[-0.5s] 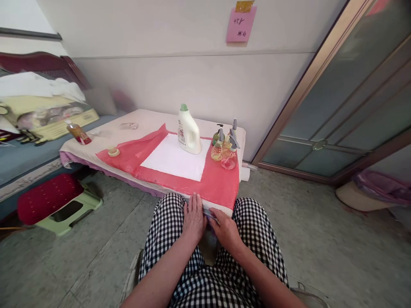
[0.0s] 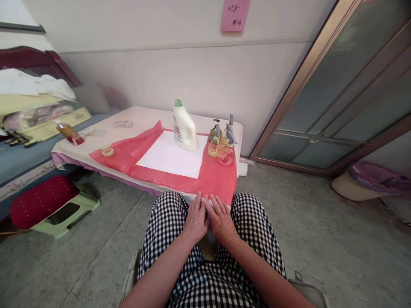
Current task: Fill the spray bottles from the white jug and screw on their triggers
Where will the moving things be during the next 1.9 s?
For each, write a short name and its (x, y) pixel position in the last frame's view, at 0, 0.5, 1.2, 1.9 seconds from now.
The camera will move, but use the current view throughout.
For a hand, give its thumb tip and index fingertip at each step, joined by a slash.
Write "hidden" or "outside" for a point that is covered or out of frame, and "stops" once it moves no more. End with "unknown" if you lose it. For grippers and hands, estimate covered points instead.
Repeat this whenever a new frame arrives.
right hand: (213, 216)/(204, 200) (214, 221)/(201, 210) (214, 222)/(204, 210) (212, 227)/(203, 218)

